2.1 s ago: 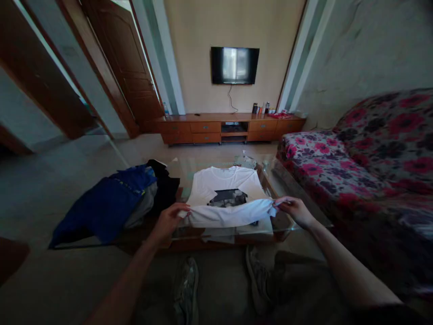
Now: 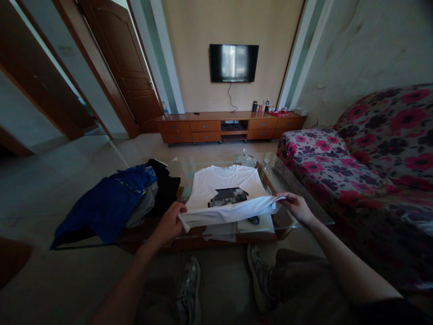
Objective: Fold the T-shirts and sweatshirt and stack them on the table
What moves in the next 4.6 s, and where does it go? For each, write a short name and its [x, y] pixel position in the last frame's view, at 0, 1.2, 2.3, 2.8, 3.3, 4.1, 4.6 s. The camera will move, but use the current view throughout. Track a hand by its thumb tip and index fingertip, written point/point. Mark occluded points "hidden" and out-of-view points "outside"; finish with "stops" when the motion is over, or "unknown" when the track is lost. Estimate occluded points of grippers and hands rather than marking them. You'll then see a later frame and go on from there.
white graphic T-shirt: [227, 196] [229, 200] [230, 212] [231, 216] [232, 221] [230, 208] [229, 208]
right hand: [280, 200]/[278, 196] [281, 201]/[280, 195] [332, 226]/[318, 214] unknown

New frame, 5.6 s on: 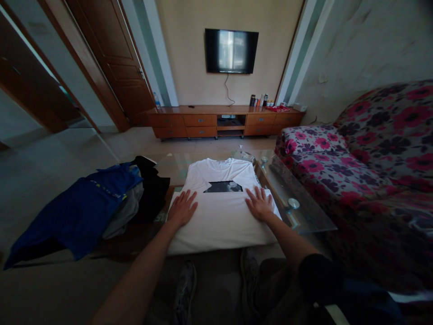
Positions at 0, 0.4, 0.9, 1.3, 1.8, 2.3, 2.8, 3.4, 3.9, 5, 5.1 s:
white graphic T-shirt: [222, 208] [220, 200] [222, 200] [221, 197] [221, 198] [222, 202] [219, 200] [218, 199] [220, 201] stops
left hand: [196, 204]/[196, 194] [194, 194]/[194, 187] [199, 213]/[197, 201] [215, 215]/[217, 203] [210, 219]/[207, 204] [184, 220]/[180, 207] [209, 202]/[206, 193] [193, 197]/[188, 188] [184, 197]/[177, 188] [194, 182]/[192, 180] [192, 180]/[190, 178]
right hand: [247, 199]/[248, 190] [243, 190]/[245, 182] [244, 207]/[245, 195] [214, 212]/[216, 201] [218, 219]/[220, 203] [260, 212]/[264, 199] [221, 200]/[226, 190] [235, 191]/[243, 183] [254, 190]/[262, 183] [246, 178]/[250, 175] [247, 176]/[252, 172]

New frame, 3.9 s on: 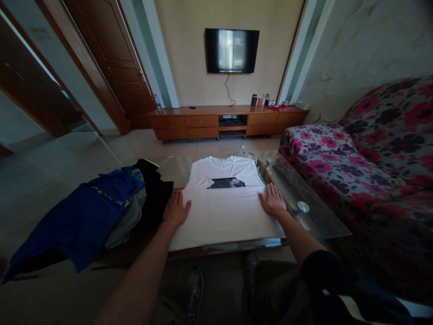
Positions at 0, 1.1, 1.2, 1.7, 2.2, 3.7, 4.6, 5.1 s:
white graphic T-shirt: [225, 206] [226, 206] [225, 207] [227, 209] [226, 208] [228, 211] [227, 215] [224, 219]
left hand: [188, 202]/[181, 193] [198, 186]/[196, 184] [196, 184]/[194, 181] [195, 185]/[192, 175] [193, 181]/[195, 172] [193, 181]/[191, 175] [198, 195]/[196, 187] [192, 177]/[188, 174]
right hand: [261, 193]/[269, 185] [253, 181]/[256, 178] [253, 179]/[258, 174] [249, 176]/[253, 169] [246, 175]/[247, 170] [266, 183]/[268, 180] [270, 200]/[270, 196] [252, 170]/[255, 168]

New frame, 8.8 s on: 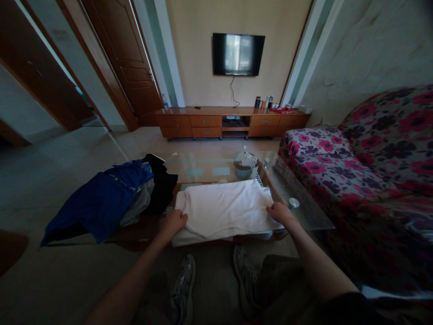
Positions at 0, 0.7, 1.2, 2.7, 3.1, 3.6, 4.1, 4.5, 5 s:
left hand: [186, 214]/[182, 220] [205, 220]/[203, 207] [203, 200]/[204, 194] [205, 190]/[198, 181] [196, 190]/[190, 181] [222, 211]/[222, 199] [215, 211]/[216, 200] [195, 209]/[191, 197] [190, 207]/[182, 198]
right hand: [269, 207]/[272, 211] [253, 213]/[251, 202] [252, 199]/[254, 190] [242, 188]/[248, 180] [254, 187]/[263, 181] [231, 205]/[237, 193] [229, 213]/[230, 200] [245, 209]/[251, 197] [253, 205]/[261, 196]

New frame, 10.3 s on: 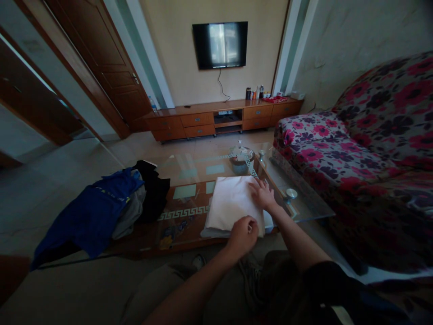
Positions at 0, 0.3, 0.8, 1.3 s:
left hand: [259, 226]/[260, 226] [239, 225]/[232, 211] [230, 207]/[229, 206] [224, 196]/[224, 190]
right hand: [254, 195]/[250, 185] [250, 197]/[248, 189] [240, 197]/[241, 189] [225, 189]/[226, 183]

